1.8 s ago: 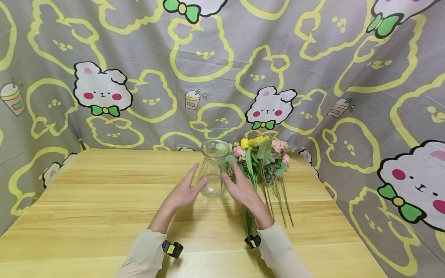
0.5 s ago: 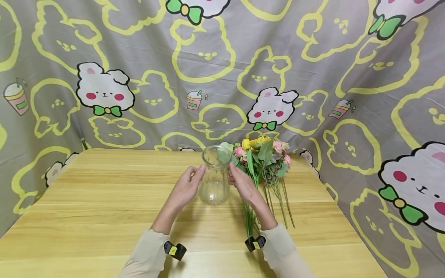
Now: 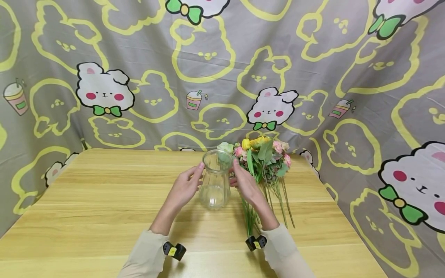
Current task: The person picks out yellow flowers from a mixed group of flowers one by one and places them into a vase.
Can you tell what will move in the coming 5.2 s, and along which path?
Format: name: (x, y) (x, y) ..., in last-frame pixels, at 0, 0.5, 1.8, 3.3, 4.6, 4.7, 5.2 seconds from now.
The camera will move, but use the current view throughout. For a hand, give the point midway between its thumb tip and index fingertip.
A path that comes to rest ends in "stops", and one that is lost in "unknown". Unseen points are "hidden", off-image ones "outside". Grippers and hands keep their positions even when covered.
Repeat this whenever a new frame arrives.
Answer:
right hand: (231, 166) (230, 168) (232, 166) (235, 163) (266, 173) stops

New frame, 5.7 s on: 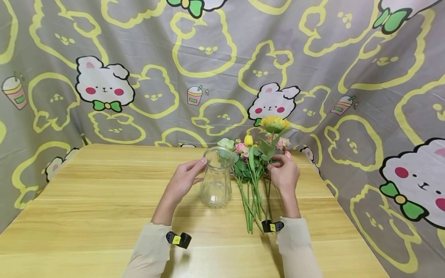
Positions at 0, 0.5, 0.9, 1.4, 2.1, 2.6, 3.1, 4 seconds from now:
sunflower with large leaves: (272, 145) (275, 144) (272, 145) (266, 143) (270, 129) (278, 110) (272, 110) (229, 121)
right hand: (273, 161) (270, 160) (266, 160) (259, 163) (261, 142) (268, 121) (259, 124) (226, 138)

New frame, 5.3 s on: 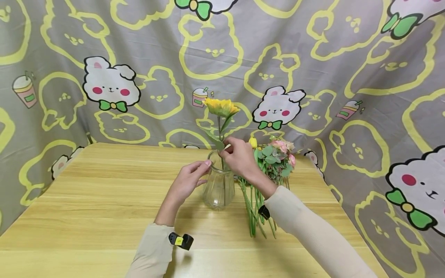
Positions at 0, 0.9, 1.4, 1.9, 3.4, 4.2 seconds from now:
yellow tulip: (255, 154) (255, 154) (255, 154) (255, 154) (257, 164) (258, 161)
right hand: (219, 150) (224, 147) (233, 138) (251, 142) (259, 181) (262, 178)

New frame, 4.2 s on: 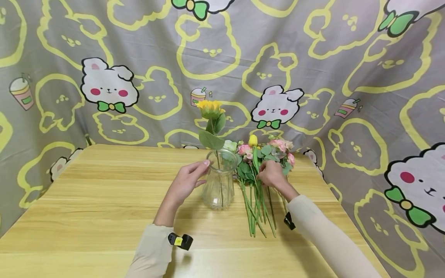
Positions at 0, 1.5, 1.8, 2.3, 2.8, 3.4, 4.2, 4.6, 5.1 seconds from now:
yellow tulip: (256, 161) (260, 138) (262, 127) (264, 114) (248, 121) (231, 131) (226, 144) stops
right hand: (261, 177) (258, 147) (258, 135) (259, 121) (244, 131) (229, 146) (227, 149) (232, 143) (242, 142)

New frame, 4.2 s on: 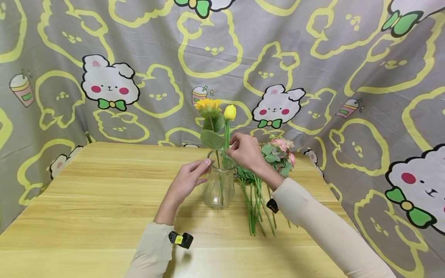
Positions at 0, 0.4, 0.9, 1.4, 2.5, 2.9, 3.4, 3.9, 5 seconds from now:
pink flower sprig with leaves: (251, 159) (251, 159) (251, 159) (251, 159) (258, 154) (277, 145) (284, 157) stops
right hand: (228, 148) (233, 142) (244, 142) (259, 163) (263, 174) (277, 166) (283, 178) (285, 179) (269, 171)

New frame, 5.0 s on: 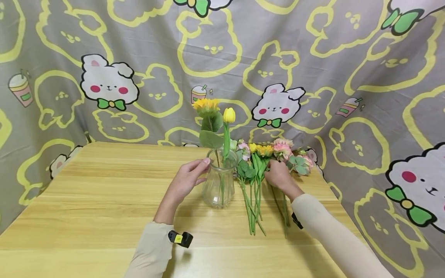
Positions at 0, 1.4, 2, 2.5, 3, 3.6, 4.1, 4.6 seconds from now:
sunflower with bare stem: (266, 156) (267, 155) (266, 146) (268, 139) (265, 134) (269, 130) (275, 119) (284, 111)
right hand: (269, 170) (270, 177) (268, 164) (267, 154) (263, 148) (263, 143) (267, 132) (270, 121)

